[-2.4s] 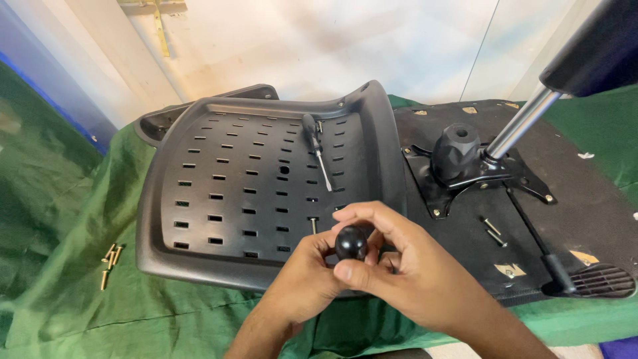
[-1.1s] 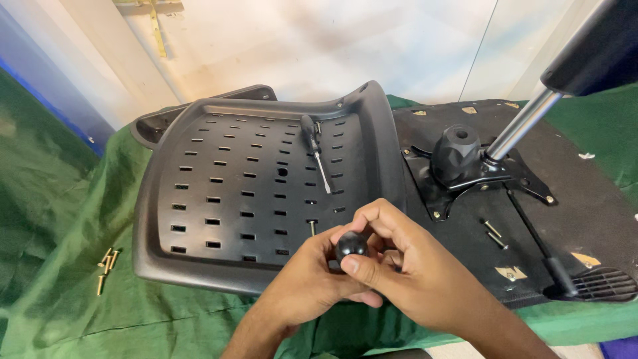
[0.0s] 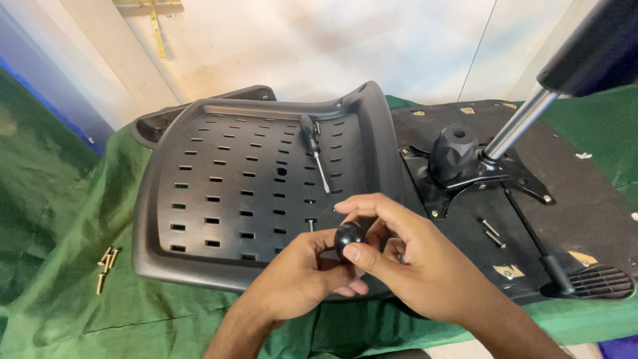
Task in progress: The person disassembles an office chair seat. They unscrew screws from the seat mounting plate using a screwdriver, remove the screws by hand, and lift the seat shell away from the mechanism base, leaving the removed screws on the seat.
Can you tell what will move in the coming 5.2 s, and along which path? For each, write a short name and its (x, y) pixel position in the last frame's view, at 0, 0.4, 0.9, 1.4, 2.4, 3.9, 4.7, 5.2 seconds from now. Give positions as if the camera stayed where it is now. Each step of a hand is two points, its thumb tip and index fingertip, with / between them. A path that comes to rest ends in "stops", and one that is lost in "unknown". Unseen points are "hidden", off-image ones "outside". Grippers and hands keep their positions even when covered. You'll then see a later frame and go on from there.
screwdriver with rounded black handle: (349, 238) (348, 238) (347, 232) (345, 236) (345, 225) (344, 237) (343, 234) (350, 233)
left hand: (361, 268)/(369, 254) (366, 270)/(367, 244) (358, 269)/(365, 249) (356, 274)/(367, 257) (364, 266)/(362, 231) (368, 272)/(363, 248) (361, 268)/(357, 240) (357, 259)/(367, 237)
right hand: (353, 252)/(340, 216) (348, 255)/(342, 234) (354, 248)/(337, 212) (354, 249)/(334, 226) (338, 237)/(327, 214) (326, 252)/(333, 228) (339, 251)/(341, 231) (356, 236)/(340, 207)

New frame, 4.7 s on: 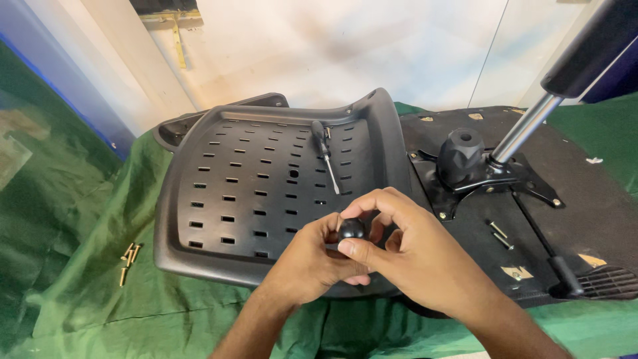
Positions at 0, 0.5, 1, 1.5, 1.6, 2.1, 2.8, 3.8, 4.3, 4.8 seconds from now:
screwdriver with rounded black handle: (351, 231) (357, 230) (359, 230) (355, 238) (356, 236) (365, 232) (366, 225) (352, 234) (357, 237) (359, 232)
left hand: (368, 265)/(364, 238) (364, 255)/(374, 235) (361, 258)/(374, 231) (376, 266)/(365, 242) (378, 267)/(366, 239) (371, 256)/(382, 242) (374, 256)/(383, 234) (372, 267)/(374, 237) (368, 267)/(379, 248) (370, 268)/(379, 244)
right hand: (346, 246)/(348, 228) (363, 232)/(348, 204) (367, 236)/(343, 211) (360, 247)/(348, 221) (363, 258)/(354, 231) (361, 250)/(353, 218) (366, 235)/(356, 202) (348, 237)/(350, 218) (368, 236)/(351, 221) (361, 244)/(358, 224)

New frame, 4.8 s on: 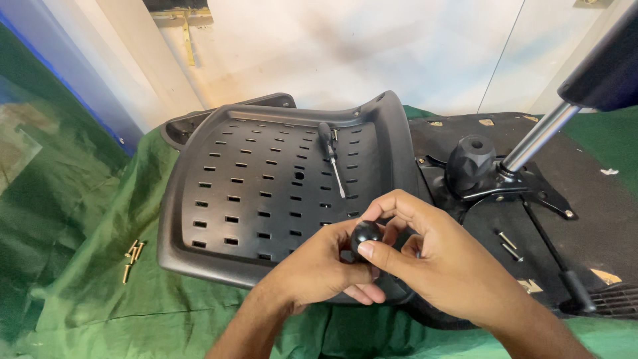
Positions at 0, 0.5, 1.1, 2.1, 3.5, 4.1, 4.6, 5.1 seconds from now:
left hand: (375, 275)/(385, 250) (381, 270)/(382, 254) (380, 273)/(382, 258) (379, 278)/(384, 269) (368, 277)/(386, 254) (363, 280)/(382, 246) (375, 278)/(380, 247) (369, 282)/(389, 258)
right hand: (368, 251)/(365, 230) (362, 249)/(352, 231) (365, 254)/(361, 227) (368, 254)/(355, 233) (369, 249)/(354, 224) (364, 251)/(353, 238) (357, 260)/(356, 235) (364, 255)/(346, 239)

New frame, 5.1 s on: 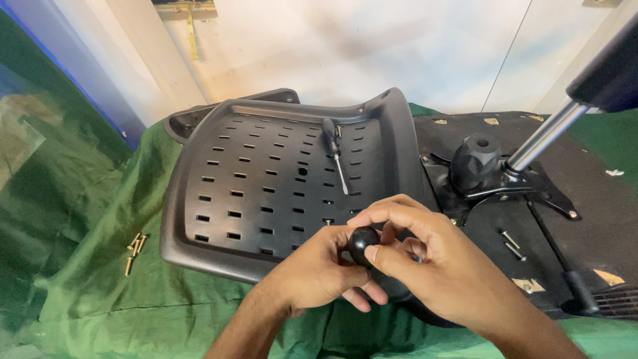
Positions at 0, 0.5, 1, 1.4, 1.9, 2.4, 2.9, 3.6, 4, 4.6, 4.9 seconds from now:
left hand: (371, 278)/(393, 255) (378, 276)/(391, 246) (384, 273)/(386, 259) (376, 272)/(388, 251) (374, 278)/(392, 257) (376, 282)/(394, 251) (380, 277)/(389, 256) (375, 272)/(385, 244) (373, 270)/(382, 252) (372, 274)/(384, 255) (375, 273)/(390, 233)
right hand: (369, 251)/(350, 235) (368, 251)/(366, 237) (362, 251)/(352, 233) (364, 246)/(364, 226) (363, 252)/(346, 231) (364, 256)/(364, 235) (359, 255)/(360, 232) (362, 247)/(351, 230) (365, 242)/(358, 227) (365, 239)/(357, 223) (363, 249)/(354, 235)

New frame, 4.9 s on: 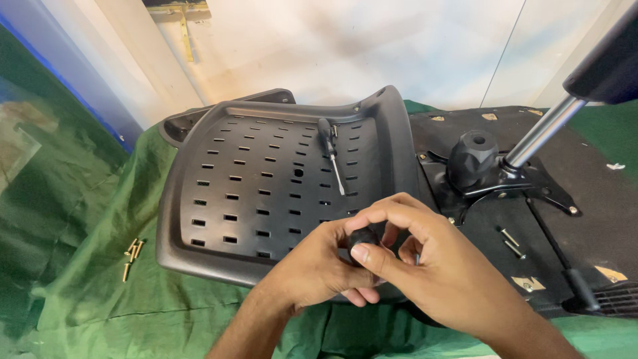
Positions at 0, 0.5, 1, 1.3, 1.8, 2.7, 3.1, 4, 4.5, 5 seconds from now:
left hand: (374, 278)/(389, 236) (373, 276)/(384, 236) (372, 273)/(384, 249) (372, 277)/(383, 237) (375, 277)/(382, 253) (389, 266)/(391, 236) (382, 269)/(387, 243) (378, 272)/(383, 253) (372, 275)/(386, 246) (374, 269)/(382, 231)
right hand: (361, 254)/(352, 240) (365, 245)/(357, 230) (372, 247)/(361, 228) (361, 257)/(359, 233) (362, 250)/(347, 223) (356, 252)/(356, 236) (366, 242)/(351, 225) (363, 239)/(352, 225) (362, 241)/(360, 229) (365, 237)/(352, 221)

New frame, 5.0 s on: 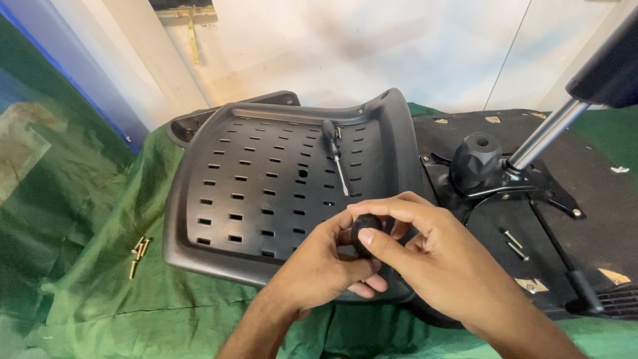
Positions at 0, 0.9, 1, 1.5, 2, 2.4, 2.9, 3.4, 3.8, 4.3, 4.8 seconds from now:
left hand: (376, 266)/(384, 230) (380, 268)/(384, 251) (383, 268)/(388, 248) (381, 266)/(384, 254) (382, 268)/(385, 244) (380, 269)/(379, 240) (383, 264)/(384, 256) (377, 265)/(380, 254) (386, 266)/(380, 244) stops
right hand: (367, 235)/(355, 220) (374, 240)/(361, 219) (367, 235)/(359, 209) (373, 231)/(360, 214) (370, 226)/(373, 213) (360, 239)/(357, 228) (359, 240)/(355, 224) (373, 235)/(363, 214) (367, 239)/(365, 222) (367, 241)/(363, 211) (372, 229)/(357, 210)

